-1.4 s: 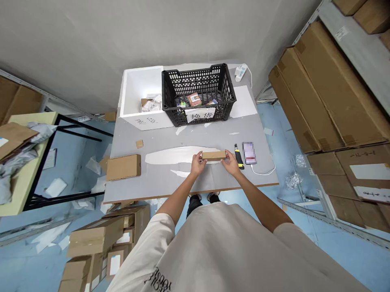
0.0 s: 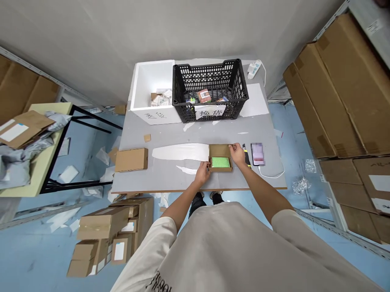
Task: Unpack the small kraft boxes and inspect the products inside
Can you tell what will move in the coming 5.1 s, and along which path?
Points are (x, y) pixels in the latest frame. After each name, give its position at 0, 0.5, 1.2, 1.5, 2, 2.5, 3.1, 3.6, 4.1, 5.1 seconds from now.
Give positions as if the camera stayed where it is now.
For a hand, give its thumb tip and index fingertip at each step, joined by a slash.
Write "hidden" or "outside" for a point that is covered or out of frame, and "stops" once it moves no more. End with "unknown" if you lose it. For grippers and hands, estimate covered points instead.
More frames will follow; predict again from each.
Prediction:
small kraft box: (221, 160) (219, 160) (219, 156) (217, 157) (216, 158) (215, 159) (215, 159) (215, 158) (215, 157) (208, 155)
green product packet: (221, 162) (221, 162) (217, 164) (215, 165) (213, 166) (212, 167) (211, 167) (212, 167) (215, 161) hidden
left hand: (210, 172)/(210, 165) (211, 173)/(211, 167) (213, 172)/(216, 159) (212, 173)/(214, 156) (210, 174)/(212, 158) (210, 174)/(211, 158) (210, 174)/(210, 157) (211, 174)/(210, 158) (210, 173)/(210, 159) (200, 170)/(200, 169)
right hand: (230, 146)/(232, 147) (229, 152)/(229, 146) (222, 169)/(220, 161) (223, 170)/(220, 160) (221, 170)/(219, 161) (221, 171)/(220, 163) (220, 171)/(220, 163) (220, 170)/(220, 163) (222, 166)/(224, 161) unknown

